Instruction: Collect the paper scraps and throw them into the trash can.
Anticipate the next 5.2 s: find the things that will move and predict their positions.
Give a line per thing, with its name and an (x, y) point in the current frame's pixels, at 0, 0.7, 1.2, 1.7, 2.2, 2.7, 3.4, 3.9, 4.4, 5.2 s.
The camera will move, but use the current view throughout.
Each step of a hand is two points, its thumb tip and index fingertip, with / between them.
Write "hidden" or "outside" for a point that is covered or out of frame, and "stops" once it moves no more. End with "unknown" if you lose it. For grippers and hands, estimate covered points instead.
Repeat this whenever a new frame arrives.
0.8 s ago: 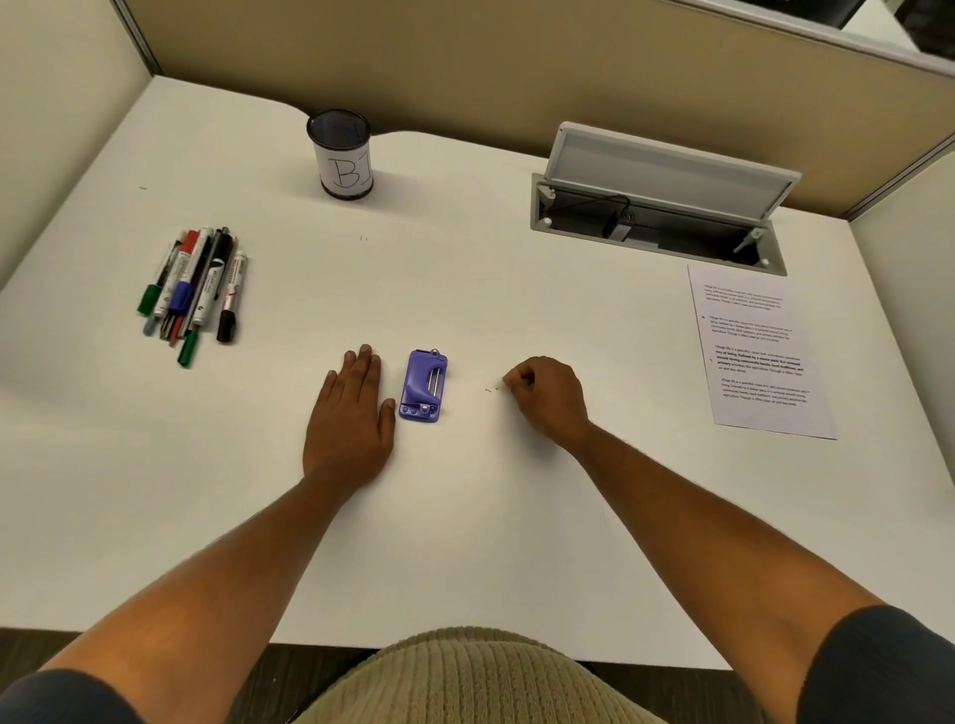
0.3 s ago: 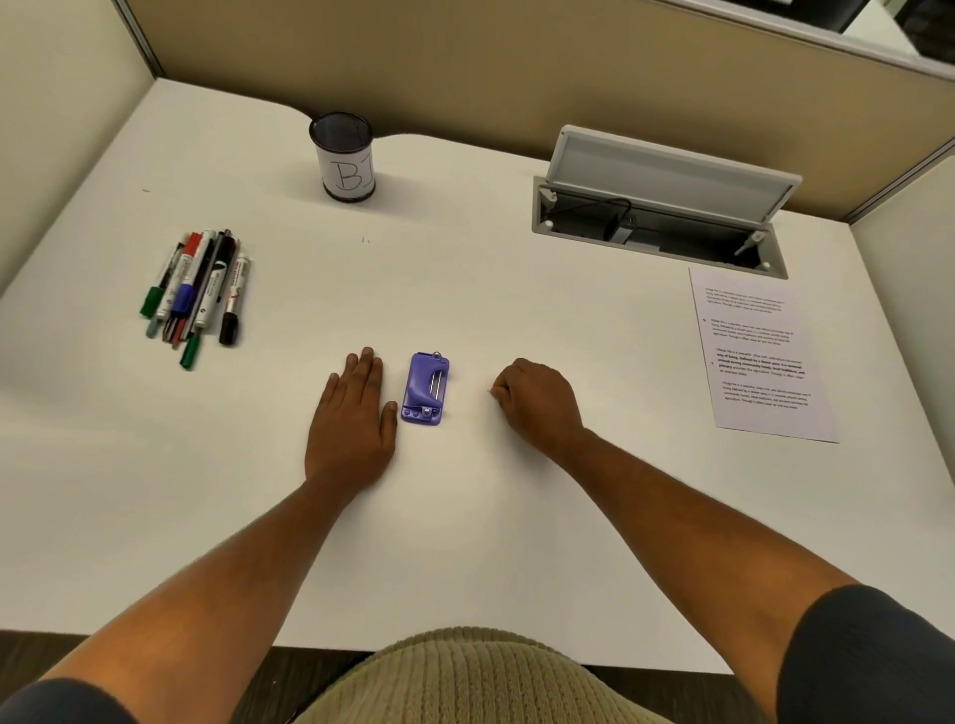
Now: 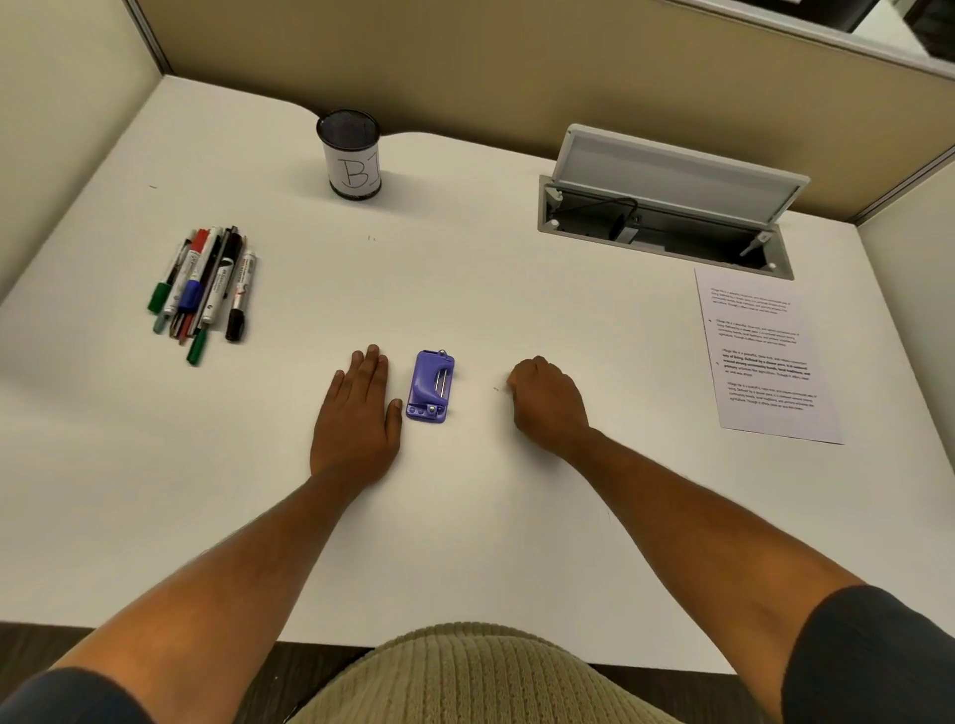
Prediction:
tiny paper scrap: (497, 388) (497, 388) (497, 388) (497, 388) (497, 388) (497, 388) (500, 373) (503, 363) (499, 324) (501, 337)
left hand: (390, 402)/(378, 360) (380, 379)/(363, 338) (353, 317)/(333, 275) (351, 312)/(335, 271) (349, 314)/(333, 273) (346, 317)/(332, 282) (360, 355)/(345, 319) (361, 357)/(345, 320) (364, 341)/(347, 302) (365, 336)/(350, 295)
right hand: (528, 383)/(524, 383) (528, 327)/(526, 323) (425, 171)/(423, 188) (362, 118)/(356, 126) (370, 120)/(360, 117) (434, 244)/(441, 240) (490, 393)/(518, 373) (514, 364)/(514, 345) (499, 325)/(515, 313) (503, 339)/(516, 325)

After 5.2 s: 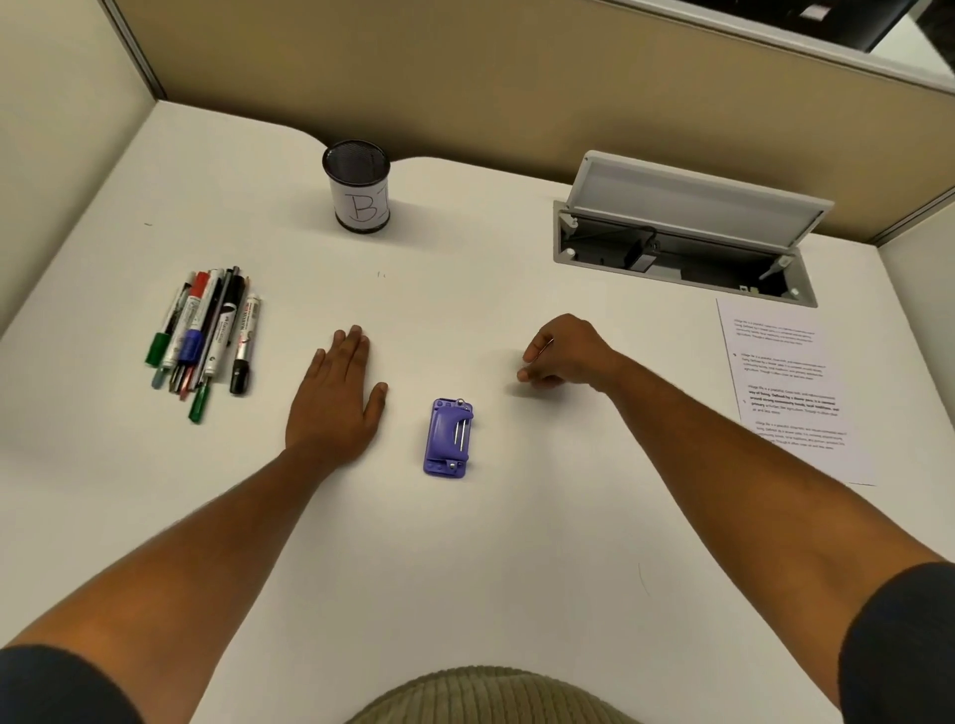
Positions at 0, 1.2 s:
left hand: (377, 386)/(359, 340) (374, 362)/(350, 313)
right hand: (522, 384)/(536, 368) (380, 145)/(365, 139)

